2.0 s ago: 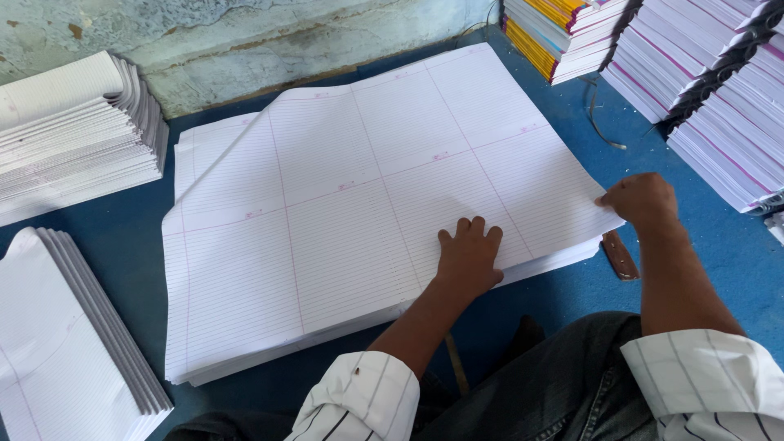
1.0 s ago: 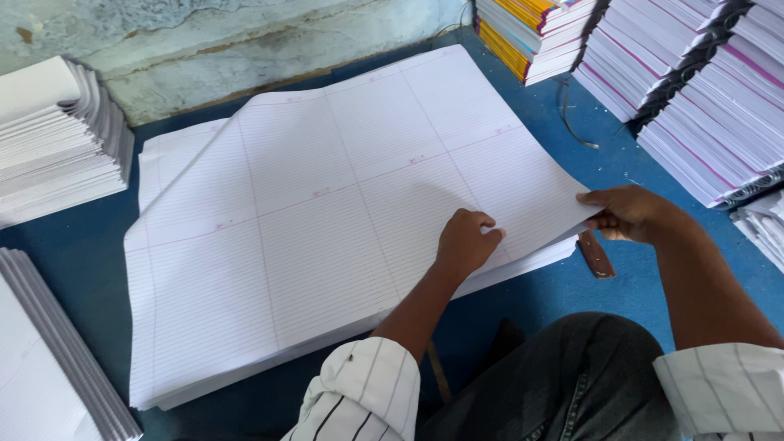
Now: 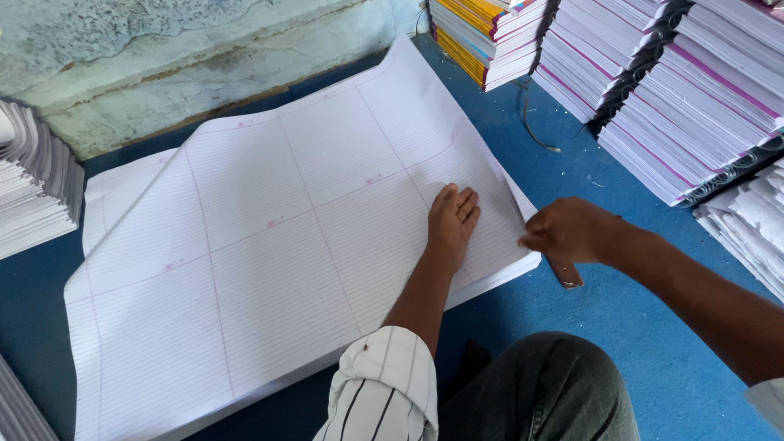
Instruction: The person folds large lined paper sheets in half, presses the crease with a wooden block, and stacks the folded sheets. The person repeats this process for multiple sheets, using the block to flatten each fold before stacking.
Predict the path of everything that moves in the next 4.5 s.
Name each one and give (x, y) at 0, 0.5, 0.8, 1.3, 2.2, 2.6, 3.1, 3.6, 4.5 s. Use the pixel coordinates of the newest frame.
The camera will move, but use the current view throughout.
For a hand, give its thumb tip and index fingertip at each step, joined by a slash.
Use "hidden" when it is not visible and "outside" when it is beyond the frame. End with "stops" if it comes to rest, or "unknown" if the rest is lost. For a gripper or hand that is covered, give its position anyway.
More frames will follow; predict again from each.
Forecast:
left hand: (451, 187)/(452, 187) (426, 167)/(435, 174) (412, 155)/(428, 163) (396, 155)/(420, 161) (450, 141)/(424, 146) (448, 145)/(438, 140) (454, 160)/(422, 121) (461, 145)/(440, 144) (450, 154)/(421, 134)
right hand: (522, 242)/(537, 246) (525, 259)/(534, 256) (531, 258)/(538, 257) (534, 259)/(536, 258) (526, 259)/(535, 259) stops

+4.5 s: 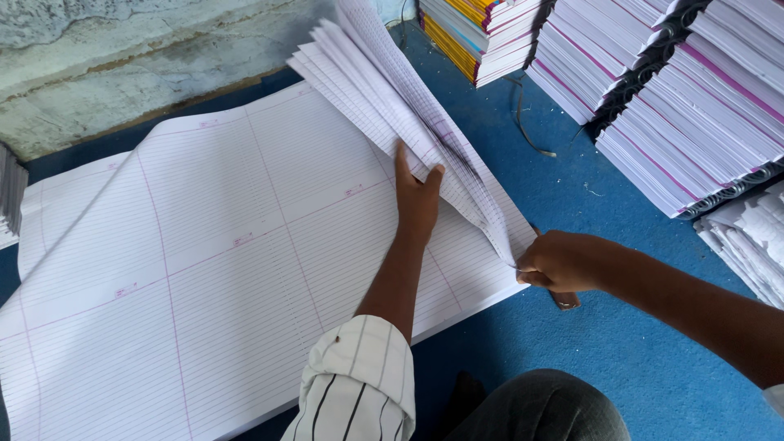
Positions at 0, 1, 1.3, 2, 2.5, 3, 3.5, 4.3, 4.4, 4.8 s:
left hand: (439, 166)/(406, 142) (439, 167)/(444, 170) (436, 164)/(441, 169) (432, 157)/(393, 141) (424, 158)/(402, 152) (421, 169)/(429, 168) (459, 270)/(467, 278) (321, 360)/(336, 349) (291, 367)/(306, 354) (146, 419)/(171, 397)
right hand: (521, 285)/(531, 282) (521, 284)/(531, 282) (520, 269)/(552, 260) (471, 154)/(479, 166) (472, 170)/(490, 162) (487, 181)/(494, 175) (509, 200)/(507, 193) (516, 193)/(513, 180) (516, 200)/(515, 183) (515, 204)/(515, 191)

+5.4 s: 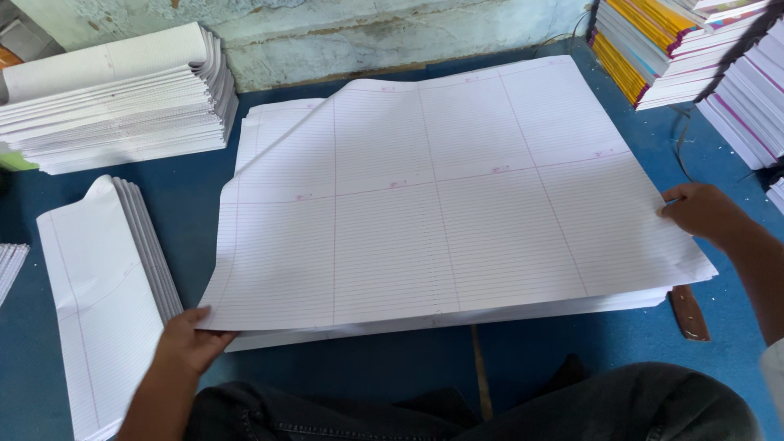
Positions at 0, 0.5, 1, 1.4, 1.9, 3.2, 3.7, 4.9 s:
bunch of large lined paper sheets: (437, 192) (439, 193) (434, 190) (434, 190) (436, 188) (472, 182) (514, 173) (429, 185)
left hand: (206, 308)/(217, 307) (218, 260)/(210, 275) (217, 265)/(214, 261) (218, 253)/(212, 255) (231, 230)/(217, 222) (261, 220)/(258, 223) (301, 221)/(295, 221) (325, 217)/(311, 213)
right hand: (659, 214)/(665, 205) (639, 177)/(653, 189) (636, 180)/(648, 180) (637, 183)/(650, 178) (633, 167)/(643, 171) (663, 140)/(669, 147) (693, 92)/(699, 102) (466, 179)/(476, 187)

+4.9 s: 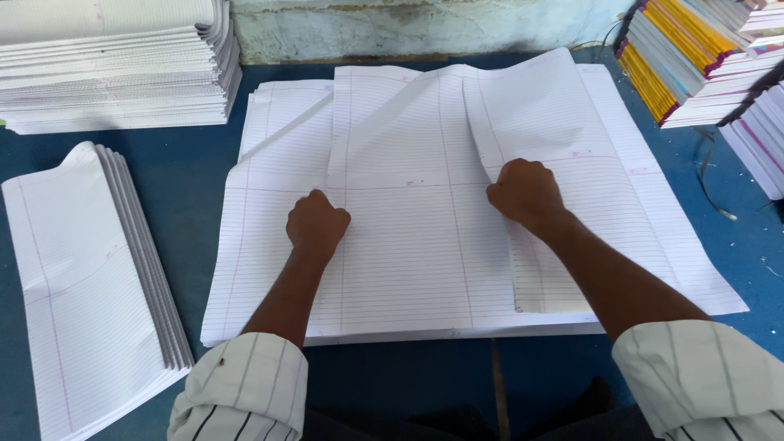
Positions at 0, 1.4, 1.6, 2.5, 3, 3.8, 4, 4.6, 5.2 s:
bunch of large lined paper sheets: (456, 194) (473, 185) (470, 186) (460, 186) (449, 187) (447, 188) stops
left hand: (337, 216)/(322, 209) (380, 197)/(368, 205) (373, 199)/(364, 203) (357, 202)/(351, 199) (339, 198)/(334, 198) (337, 202)/(330, 198) (340, 202)/(321, 192) (339, 201)/(320, 192) (334, 204)/(323, 196)
right hand: (497, 192)/(507, 201) (375, 203)/(383, 216) (385, 199)/(393, 204) (544, 165)/(552, 172) (547, 160)/(554, 175) (537, 166)/(550, 174) (534, 165)/(545, 166) (529, 178)/(539, 154) (521, 190)/(533, 157)

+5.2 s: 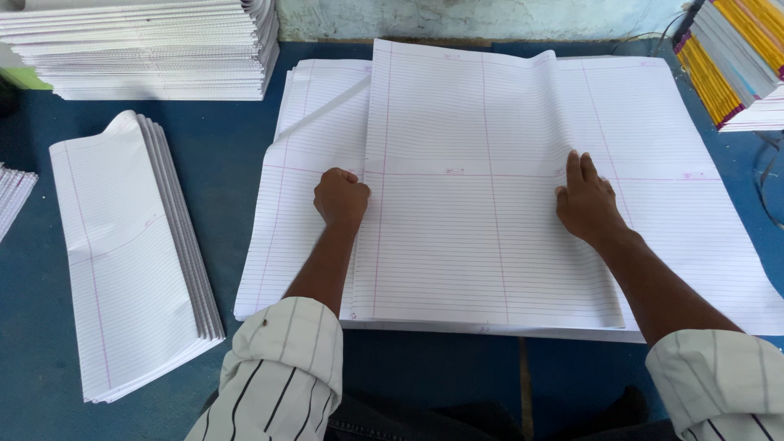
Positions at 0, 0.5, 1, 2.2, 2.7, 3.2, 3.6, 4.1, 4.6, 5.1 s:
brown wooden block: (749, 358) (749, 358) (749, 358) (749, 358) (777, 357) outside (633, 187) (624, 239) (617, 190) (592, 135)
left hand: (364, 192)/(354, 183) (382, 191)/(381, 188) (430, 212)/(403, 176) (454, 226)/(445, 171) (456, 225)/(446, 170) stops
right hand: (561, 188)/(577, 153) (560, 190)/(570, 160) (561, 188)/(572, 161) (747, 308)/(753, 304) (745, 313)/(753, 310) (753, 203)/(764, 201) (608, 198)/(587, 171) (600, 253)/(579, 228) (595, 209)/(587, 182) (582, 162)/(577, 140)

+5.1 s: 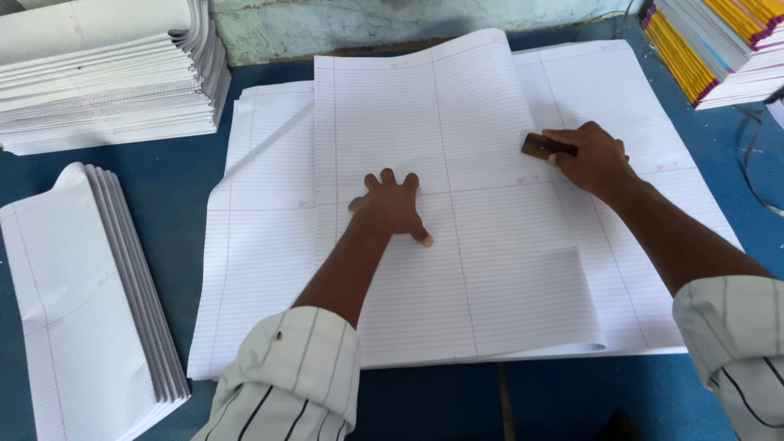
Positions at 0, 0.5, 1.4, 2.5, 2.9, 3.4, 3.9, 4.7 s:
brown wooden block: (544, 147) (530, 111) (516, 61) (527, 105) (538, 133) (546, 155) (558, 194) (575, 251)
left hand: (427, 247)/(411, 185) (427, 248)/(410, 185) (429, 248)/(410, 187) (430, 249)/(411, 184) (432, 251)/(412, 188) (419, 236)/(427, 204) (440, 263)/(427, 211) (448, 294)/(424, 236)
right hand: (551, 161)/(545, 138) (537, 125)/(533, 102) (519, 76)/(524, 55) (532, 119)/(532, 95) (542, 148)/(539, 122) (550, 169)/(544, 144) (563, 204)/(554, 180) (587, 262)/(565, 234)

